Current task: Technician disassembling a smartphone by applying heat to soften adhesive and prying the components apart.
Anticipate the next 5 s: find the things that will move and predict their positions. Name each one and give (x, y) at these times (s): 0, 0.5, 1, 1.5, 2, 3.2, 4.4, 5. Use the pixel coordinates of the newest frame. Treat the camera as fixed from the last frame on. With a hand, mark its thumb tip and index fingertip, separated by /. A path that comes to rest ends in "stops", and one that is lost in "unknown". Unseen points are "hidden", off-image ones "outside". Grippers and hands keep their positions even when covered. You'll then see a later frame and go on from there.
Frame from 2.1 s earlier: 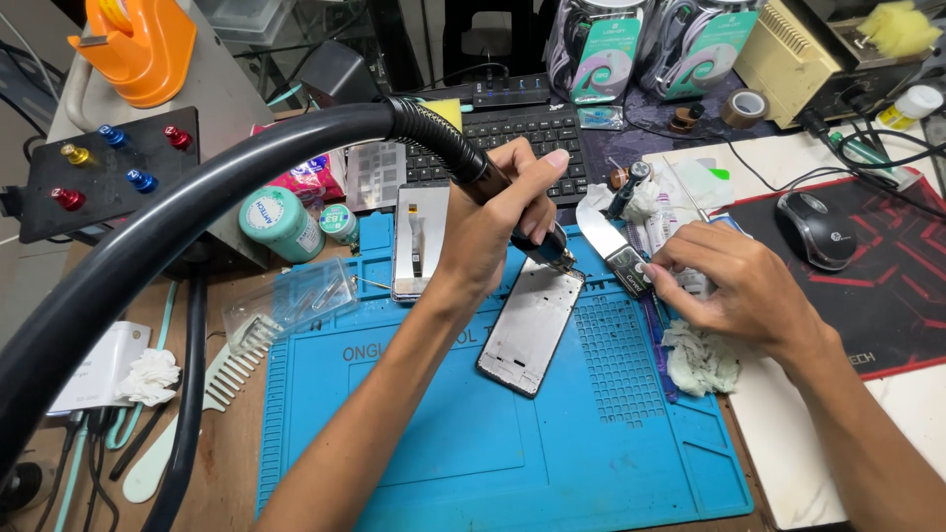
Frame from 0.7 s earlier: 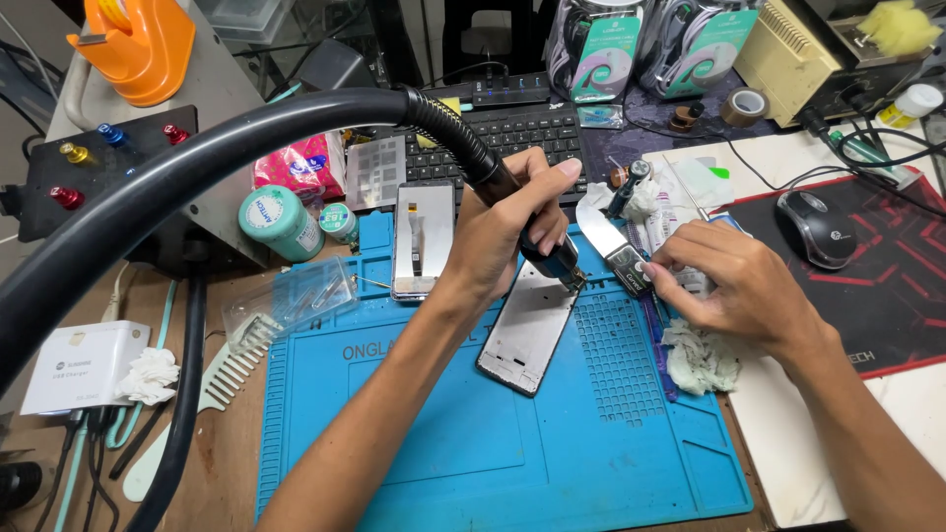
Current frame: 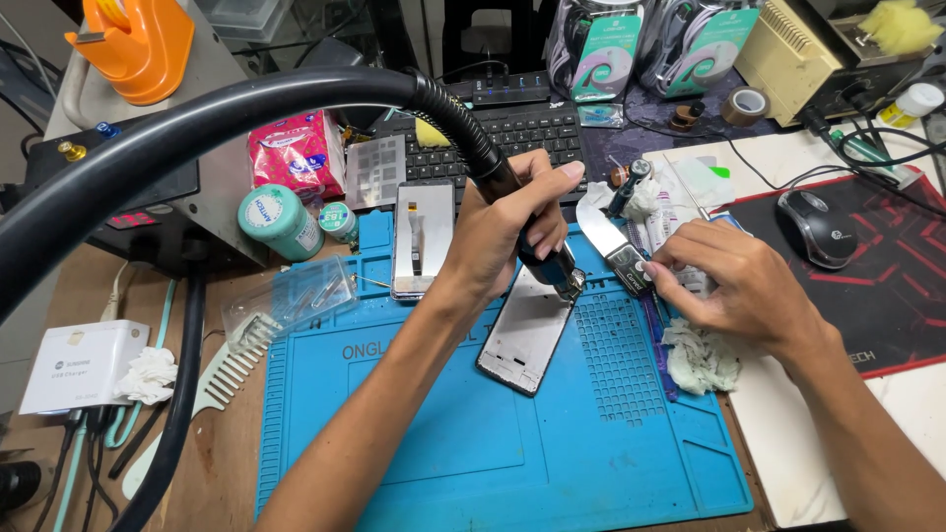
black hot air gun with hose: (514, 214) (518, 218) (522, 220) (520, 218) (513, 202) (495, 194) (501, 195) (325, 200)
left hand: (583, 173)/(525, 211) (587, 175)/(528, 213) (591, 182)/(530, 217) (592, 176)/(528, 215) (579, 166)/(531, 206) (571, 162)/(521, 209) (584, 176)/(522, 209) (248, 120)/(366, 163)
right hand: (653, 268)/(668, 274) (654, 268)/(669, 274) (654, 267)/(671, 276) (653, 267)/(673, 277) (652, 266)/(666, 274) (653, 268)/(669, 275) (651, 267)/(669, 274) (589, 322)/(621, 338)

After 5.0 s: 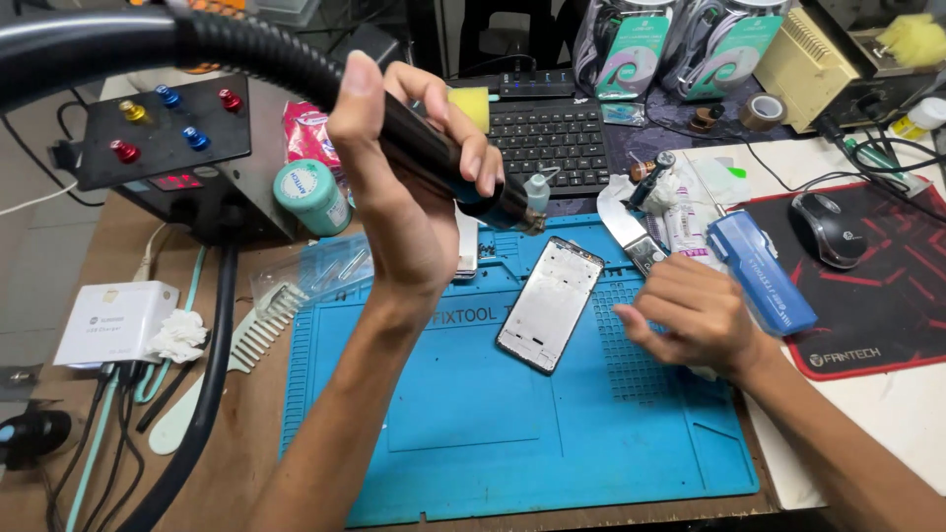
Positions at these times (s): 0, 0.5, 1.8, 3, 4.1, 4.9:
black hot air gun with hose: (421, 151) (102, 181) (63, 176) (94, 191) stops
smartphone frame with silver plate: (550, 304) (550, 304) (550, 304) (550, 304) (561, 295) (544, 197)
left hand: (355, 74)/(440, 129) outside/(83, 136) (45, 236)/(67, 214) (197, 207)/(230, 220) (554, 348)/(540, 279) (515, 158)/(505, 119)
right hand: (615, 307)/(645, 325) (344, 423)/(321, 412) (320, 518)/(326, 437) (367, 481)/(368, 440) (662, 238)/(671, 231) (719, 255)/(762, 251)

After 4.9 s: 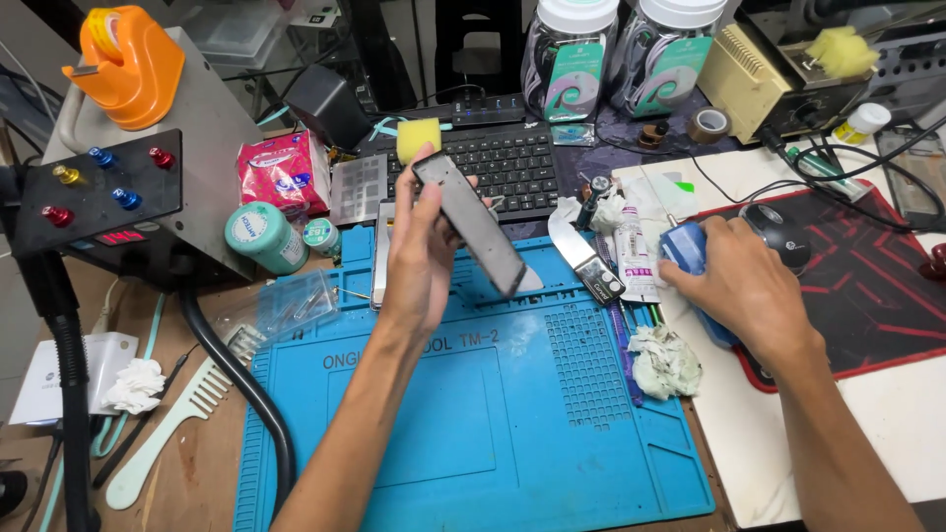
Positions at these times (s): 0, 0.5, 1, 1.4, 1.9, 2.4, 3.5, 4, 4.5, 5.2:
smartphone frame with silver plate: (470, 222) (430, 242) (408, 244) (413, 248) (417, 251) (418, 247) (410, 247) (412, 247) (414, 247) (423, 252)
blue rotary tool with metal rod: (695, 273) (599, 284) (573, 321) (576, 323) (574, 325) (565, 335) (565, 324) (565, 325) (568, 323) (568, 330)
left hand: (432, 188)/(431, 148) (382, 195)/(413, 157) (367, 188)/(411, 162) (384, 193)/(426, 169) (391, 194)/(432, 174) (384, 191)/(429, 168) (365, 189)/(417, 166) (367, 189)/(419, 167) (369, 188)/(419, 168) (392, 196)/(436, 172)
right hand: (661, 265)/(704, 258) (599, 317)/(580, 241) (582, 356)/(563, 296) (586, 354)/(566, 295) (583, 357)/(566, 299) (576, 371)/(554, 310) (579, 357)/(559, 297) stops

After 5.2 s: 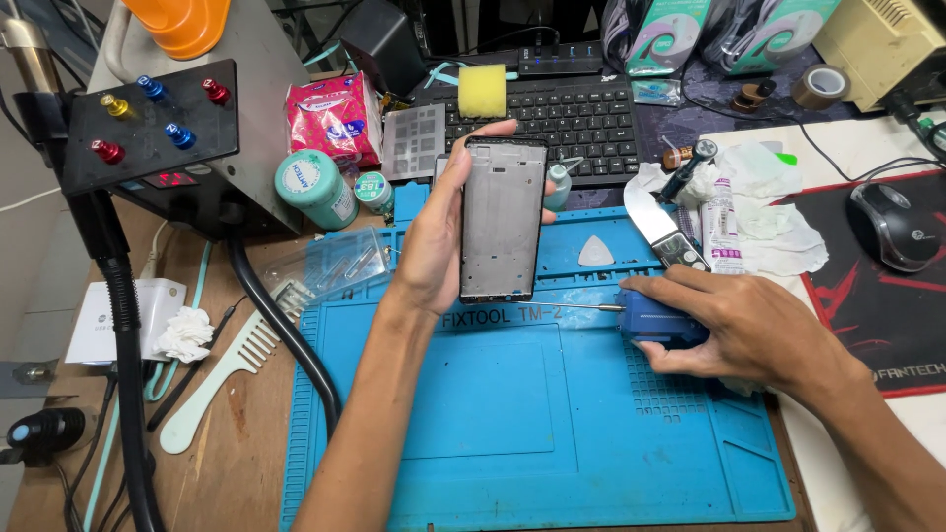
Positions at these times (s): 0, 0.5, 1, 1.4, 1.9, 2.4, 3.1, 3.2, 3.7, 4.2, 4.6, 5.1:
smartphone frame with silver plate: (503, 219) (505, 221) (507, 221) (489, 210) (498, 214) (496, 215) (490, 211) (492, 211) (497, 212) (496, 211) (496, 210) (565, 279)
blue rotary tool with metal rod: (661, 319) (657, 321) (658, 321) (672, 308) (670, 310) (665, 312) (671, 307) (676, 306) (662, 315) (661, 313) (656, 316) (703, 277)
left hand: (469, 151)/(516, 126) (474, 151)/(520, 129) (474, 152)/(521, 128) (450, 142)/(498, 119) (464, 145)/(507, 122) (459, 146)/(505, 125) (442, 139)/(495, 115) (445, 140)/(499, 118) (451, 142)/(505, 120) (447, 139)/(504, 116) (448, 141)/(502, 117) (534, 215)/(556, 200)
right hand: (647, 348)/(628, 280) (645, 349)/(624, 286) (644, 351)/(623, 284) (657, 339)/(643, 272) (653, 344)/(639, 275) (648, 347)/(632, 279) (656, 334)/(642, 273) (659, 336)/(643, 269) (645, 343)/(630, 279) (647, 341)/(633, 274) (642, 342)/(620, 279) (677, 304)/(669, 238)

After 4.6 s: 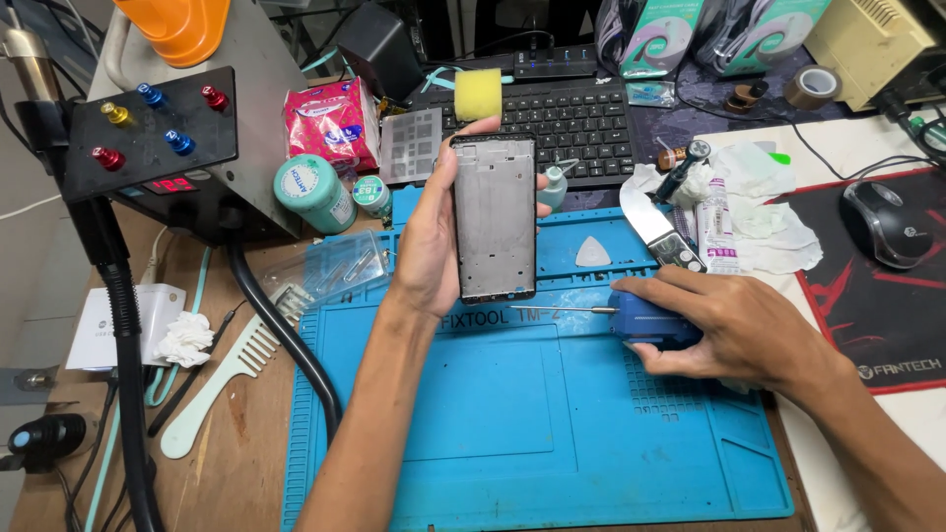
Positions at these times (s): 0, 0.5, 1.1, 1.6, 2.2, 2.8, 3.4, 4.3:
smartphone frame with silver plate: (495, 217) (564, 283) (570, 304) stops
blue rotary tool with metal rod: (655, 321) (710, 284) (717, 281) (709, 277) (704, 280) (705, 282) (714, 292) (750, 269)
left hand: (447, 149)/(500, 124) (533, 220)/(555, 206) (568, 242)/(568, 208) (564, 232)/(568, 229) (544, 237)/(547, 242) (542, 247)/(544, 250) (555, 257)/(561, 262) (510, 244)/(501, 238)
right hand: (642, 346)/(619, 284) (676, 308)/(667, 243) (678, 306)/(673, 242) (677, 302)/(672, 235) (670, 306)/(668, 237) (671, 309)/(665, 238) (678, 321)/(666, 253) (701, 293)/(706, 219)

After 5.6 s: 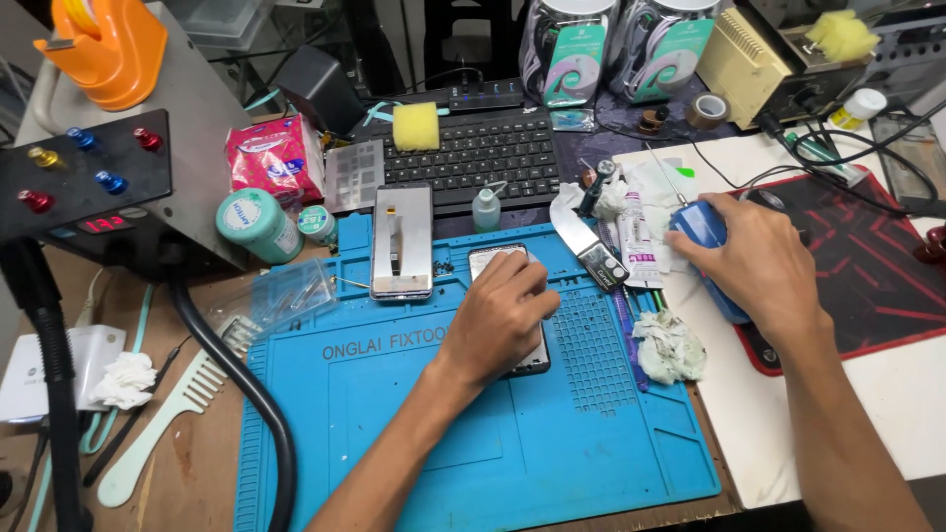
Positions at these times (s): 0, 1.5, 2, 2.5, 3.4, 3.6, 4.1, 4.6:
black hot air gun with hose: (15, 244) (0, 247) outside outside (262, 252) (289, 228) (375, 210) (391, 206)
left hand: (521, 288)/(532, 314) (24, 302)/(96, 276) outside/(24, 265) outside/(3, 255) (168, 269)/(230, 211) (182, 237)/(266, 169) (451, 166)/(415, 218) (463, 166)/(441, 221)
right hand: (668, 236)/(702, 207) (275, 437)/(271, 419) (447, 336)/(436, 308) (485, 297)/(498, 230) (539, 332)/(554, 250) (521, 338)/(521, 256) (526, 343)/(523, 260) (530, 335)/(526, 260)

